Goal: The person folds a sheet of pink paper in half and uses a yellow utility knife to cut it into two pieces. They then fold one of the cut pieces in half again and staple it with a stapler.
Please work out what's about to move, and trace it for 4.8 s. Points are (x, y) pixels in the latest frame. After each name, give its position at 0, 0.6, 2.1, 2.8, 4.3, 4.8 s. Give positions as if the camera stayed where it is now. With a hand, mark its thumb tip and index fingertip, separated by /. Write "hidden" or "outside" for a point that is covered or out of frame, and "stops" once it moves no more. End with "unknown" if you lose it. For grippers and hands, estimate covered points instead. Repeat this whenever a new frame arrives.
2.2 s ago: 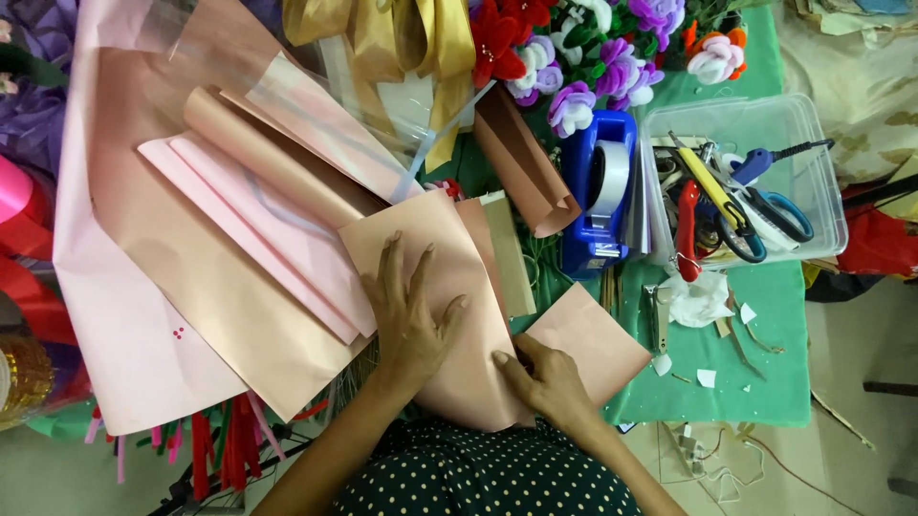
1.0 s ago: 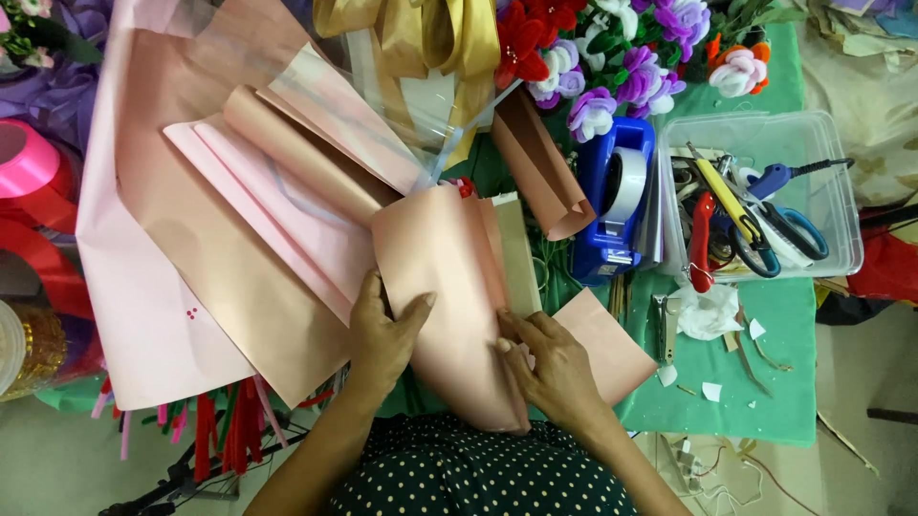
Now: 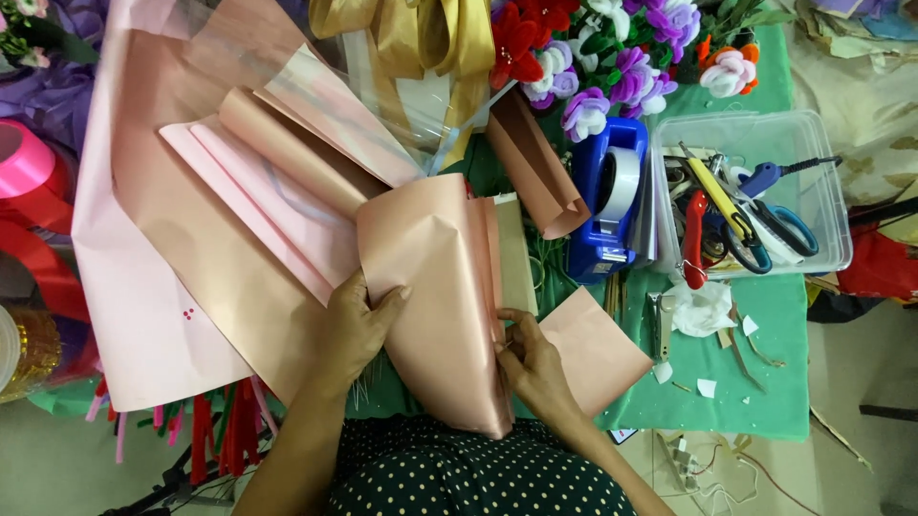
stack of rose-gold paper sheets: (438, 301) (463, 300) (454, 264) (433, 265) (438, 293) (493, 296)
curled rose-gold paper sheet: (536, 165) (536, 165) (536, 165) (536, 165) (541, 160) (636, 217)
left hand: (410, 288)/(404, 278) (400, 315)/(361, 338) (460, 298)/(471, 270) (391, 282)/(390, 246) (427, 315)/(410, 280) (479, 296)/(435, 227)
right hand: (501, 348)/(496, 317) (521, 339)/(500, 315) (503, 325)/(494, 286) (602, 328)/(605, 281) (517, 243)/(528, 216) (708, 340)/(709, 300)

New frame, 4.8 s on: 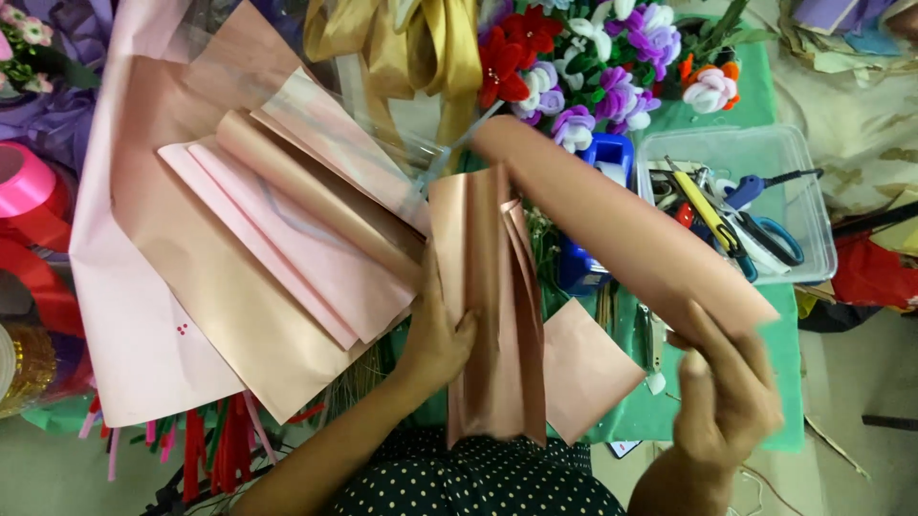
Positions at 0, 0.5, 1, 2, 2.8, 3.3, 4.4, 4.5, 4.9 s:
stack of rose-gold paper sheets: (488, 308) (525, 318) (482, 275) (301, 165) (298, 143) (311, 148) (352, 119) (344, 123) (341, 127)
curled rose-gold paper sheet: (624, 229) (549, 250) (531, 267) hidden hidden hidden hidden hidden hidden
rolled gold wrapping paper: (318, 193) (318, 193) (318, 193) (318, 193) (318, 193) (148, 201) (202, 162) (211, 171) (217, 201)
folded light pink paper: (287, 244) (287, 244) (287, 244) (287, 244) (210, 220) (191, 228) stops
clear cellophane sheet: (380, 129) hidden hidden hidden (295, 79) (193, 132) (220, 97) (230, 106) (206, 97)
left hand: (474, 308)/(429, 241) (497, 271)/(477, 217) (479, 277)/(468, 232) (282, 263)/(178, 234) (325, 230)/(240, 179) (322, 227)/(258, 187) (338, 206)/(264, 162) (336, 199)/(265, 161) (336, 210)/(252, 170)
right hand: (696, 349)/(696, 309) (546, 389)/(550, 354) (515, 439)/(500, 398) (373, 190)/(384, 139) (336, 127)/(331, 119) (317, 155)/(320, 144) (398, 140)/(407, 120) (401, 145)/(417, 131) (401, 145)/(409, 135)

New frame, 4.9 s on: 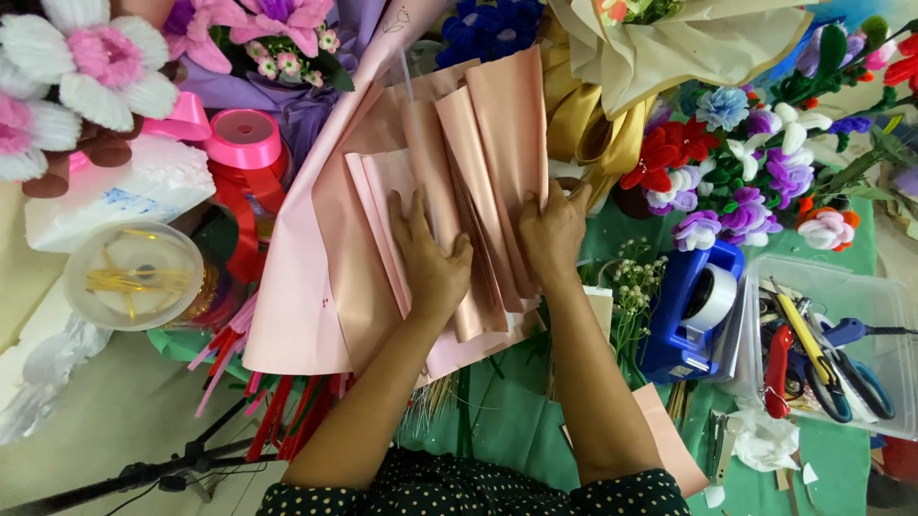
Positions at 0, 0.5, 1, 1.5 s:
stack of rose-gold paper sheets: (495, 172) (465, 199) (467, 212) (469, 144)
rolled gold wrapping paper: (448, 215) (411, 221) (423, 255) (437, 195)
folded light pink paper: (387, 229) (356, 193) (389, 257) (403, 173)
large pink and gold wrapping sheet: (327, 251) (327, 251) (306, 255) (335, 224)
clear cellophane sheet: (409, 122) (392, 119) (395, 131) (408, 69)
left hand: (469, 240)/(421, 188) (438, 255)/(370, 204) (414, 270)/(350, 213) (431, 198)/(388, 130)
right hand: (533, 200)/(542, 194) (488, 204)/(497, 186) (487, 215)/(494, 208) (493, 163)/(498, 147)

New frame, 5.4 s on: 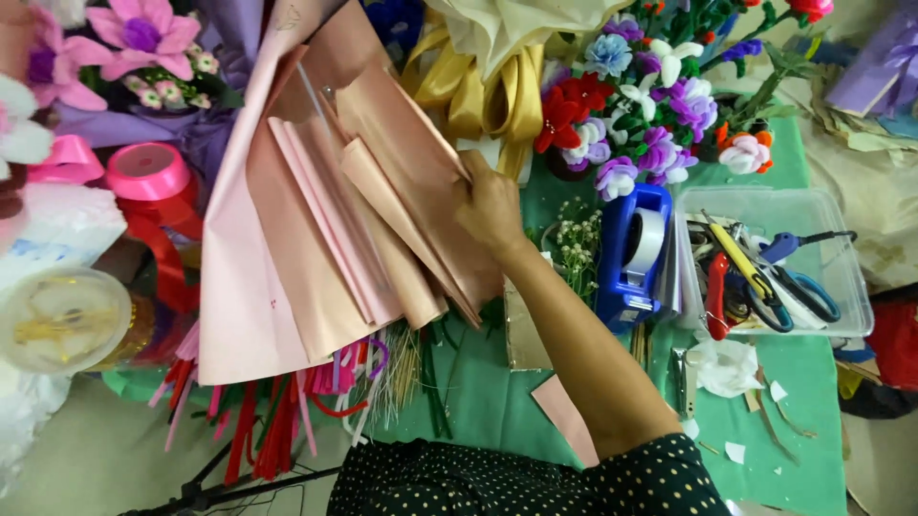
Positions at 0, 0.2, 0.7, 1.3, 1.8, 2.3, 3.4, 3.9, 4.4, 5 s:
curled rose-gold paper sheet: (438, 193) (427, 155) (539, 310) (523, 327) (518, 330) (525, 341) (523, 348) (523, 312) (505, 318) (497, 330)
right hand: (461, 180)/(458, 169) (488, 176)/(484, 166) (569, 324)/(568, 316) (563, 345)/(562, 342) (559, 354)/(563, 360) (552, 360)/(556, 371) (543, 374)/(543, 384) (552, 343)/(550, 346) (540, 358)/(542, 357) (522, 367)/(525, 348)

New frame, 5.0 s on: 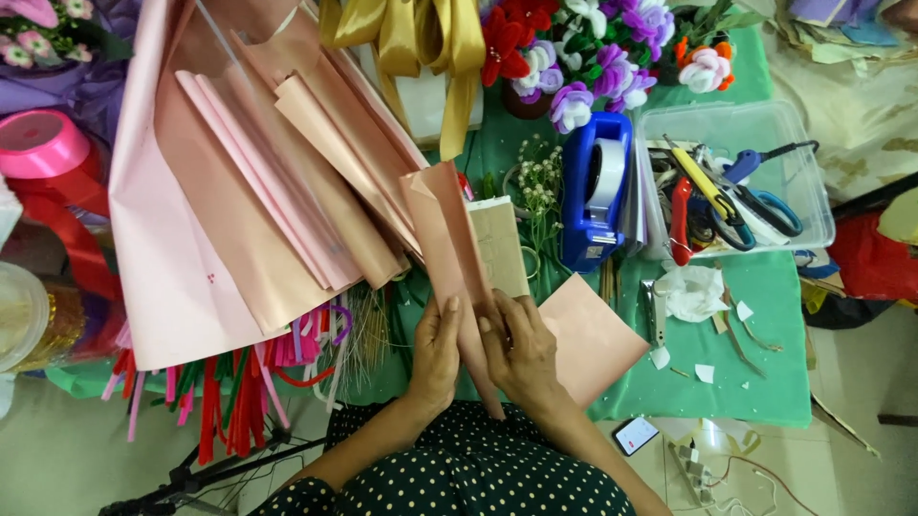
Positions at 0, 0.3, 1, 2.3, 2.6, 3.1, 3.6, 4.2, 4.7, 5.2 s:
curled rose-gold paper sheet: (456, 280) (459, 278) (477, 116) (447, 144) stops
rose-gold paper sheet: (347, 161) (347, 161) (327, 160) (365, 185) (397, 252) (421, 248) (422, 240) (421, 244) (424, 247) (417, 249)
left hand: (453, 296)/(465, 275) (456, 297)/(464, 266) (378, 205)/(383, 181) (445, 293)/(385, 247) (479, 319)/(466, 286) (472, 286)/(478, 282) (453, 264)/(467, 277) (431, 270)/(453, 261) (433, 285)/(450, 258) (424, 285)/(448, 265)
right hand: (484, 314)/(486, 295) (476, 332)/(481, 282) (554, 181)/(548, 137) (470, 280)/(464, 281) (476, 319)/(477, 334) (479, 305)/(484, 300) (471, 320)/(473, 283) (520, 312)/(574, 265) (545, 310)/(538, 291) (539, 318)/(530, 296)

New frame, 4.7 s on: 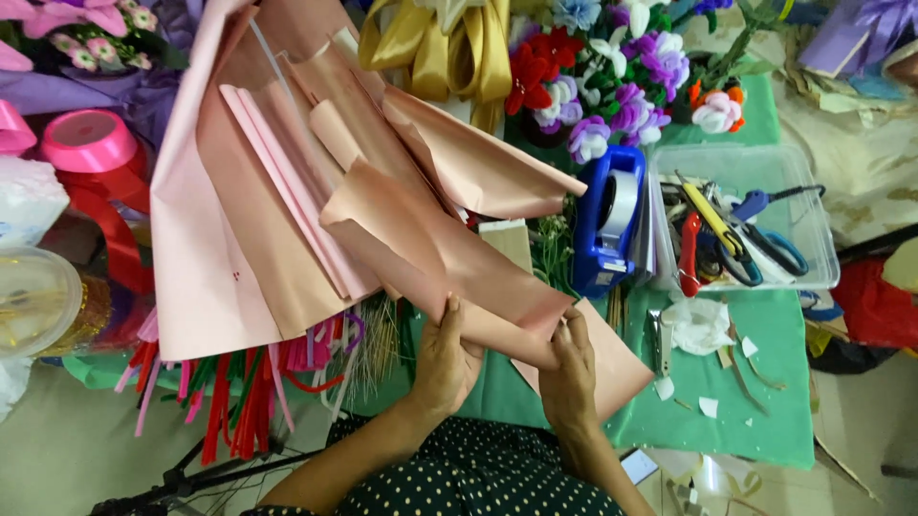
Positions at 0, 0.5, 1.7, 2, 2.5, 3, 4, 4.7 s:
rose-gold paper sheet: (445, 265) (437, 267) (440, 268) (444, 278) (431, 280) (421, 276) (452, 232) (535, 295)
left hand: (451, 302)/(469, 277) (443, 302)/(466, 284) (407, 302)/(418, 270) (490, 318)/(490, 299) (483, 312)/(493, 289) (473, 312)/(492, 303) (513, 343)/(499, 280) (497, 375)/(467, 389)
right hand: (559, 334)/(552, 315) (552, 342)/(543, 320) (552, 333)/(551, 341) (535, 337)/(536, 345) (527, 353)/(513, 332) (519, 351)/(503, 330) (558, 347)/(550, 328) (616, 306)/(619, 249)

